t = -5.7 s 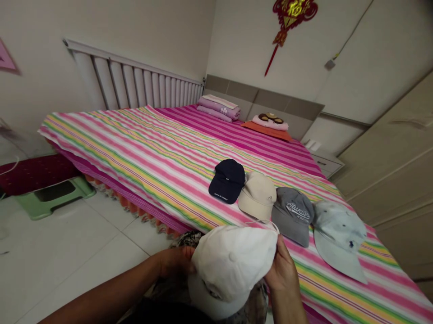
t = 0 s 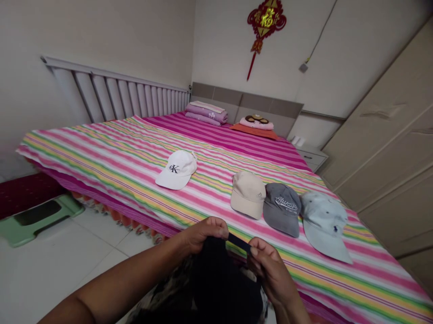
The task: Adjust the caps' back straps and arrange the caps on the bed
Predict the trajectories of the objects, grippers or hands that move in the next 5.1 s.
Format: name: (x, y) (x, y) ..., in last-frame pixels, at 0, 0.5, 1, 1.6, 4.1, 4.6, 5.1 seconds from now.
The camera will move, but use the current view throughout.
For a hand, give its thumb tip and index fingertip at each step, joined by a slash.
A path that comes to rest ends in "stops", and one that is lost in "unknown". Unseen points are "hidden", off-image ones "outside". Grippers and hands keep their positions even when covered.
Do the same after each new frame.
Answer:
navy baseball cap: (225, 284) (213, 273) (211, 261) (210, 260) (178, 166) stops
left hand: (225, 235)/(224, 236) (215, 211)/(214, 217) (207, 198)/(206, 206) (186, 223)/(194, 223) (161, 178)/(164, 175) (160, 193)/(162, 195) unknown
right hand: (250, 245)/(251, 252) (245, 246)/(235, 242) (249, 259)/(240, 248) (247, 243)/(241, 240) unknown

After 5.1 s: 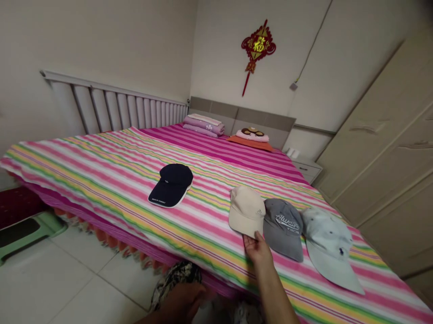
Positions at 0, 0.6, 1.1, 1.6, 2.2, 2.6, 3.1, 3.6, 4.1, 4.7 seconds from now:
beige baseball cap: (246, 211) (231, 263) outside outside outside outside outside (189, 316) (194, 291) (196, 288)
right hand: (253, 231)/(255, 228) (247, 310)/(242, 291) (274, 291)/(249, 275) (247, 302)/(248, 307) (244, 286)/(242, 300) (240, 282)/(242, 298) (242, 266)/(244, 281) (227, 284)/(219, 274) (232, 259)/(229, 250) (235, 240)/(231, 237)

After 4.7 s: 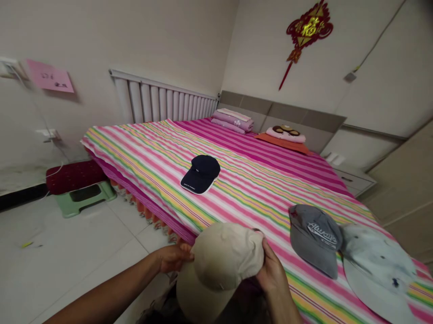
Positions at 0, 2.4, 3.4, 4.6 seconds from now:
beige baseball cap: (221, 266) (204, 171) stops
gray baseball cap with white lettering: (315, 238) (315, 238) (304, 230) (254, 301)
left hand: (194, 256)/(198, 257) (190, 198)/(191, 204) (215, 264)/(212, 266) (237, 289)/(244, 281)

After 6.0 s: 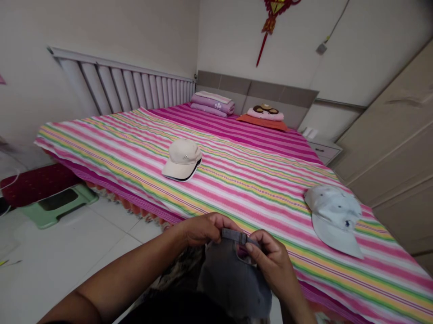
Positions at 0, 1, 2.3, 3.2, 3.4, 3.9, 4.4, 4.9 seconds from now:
gray baseball cap with white lettering: (234, 278) (233, 281) (228, 269) (226, 271) (224, 273) (223, 272) (218, 278) (222, 278)
left hand: (221, 246)/(244, 235) (238, 241)/(236, 239) (242, 229)/(238, 232) (239, 232)/(237, 235) (238, 231)/(235, 234) (237, 231)/(234, 234) (235, 234)/(233, 236) (233, 233)/(233, 234)
right hand: (247, 242)/(249, 249) (242, 242)/(241, 235) (250, 232)/(243, 232) (251, 229)/(245, 224) (246, 242)/(236, 228) (252, 231)/(252, 224) (242, 239)/(239, 233) (255, 228)/(250, 231)

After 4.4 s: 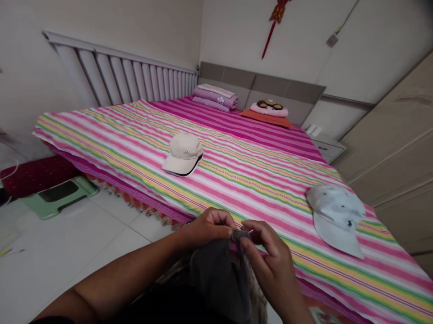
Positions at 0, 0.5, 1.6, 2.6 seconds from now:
gray baseball cap with white lettering: (220, 279) (225, 279) (222, 255) (218, 205)
left hand: (238, 233)/(235, 234) (235, 232)/(235, 232) (215, 194)/(213, 196) (209, 175)/(211, 178)
right hand: (244, 237)/(241, 232) (258, 227)/(253, 230) (258, 231)/(252, 231) (253, 196)/(251, 198)

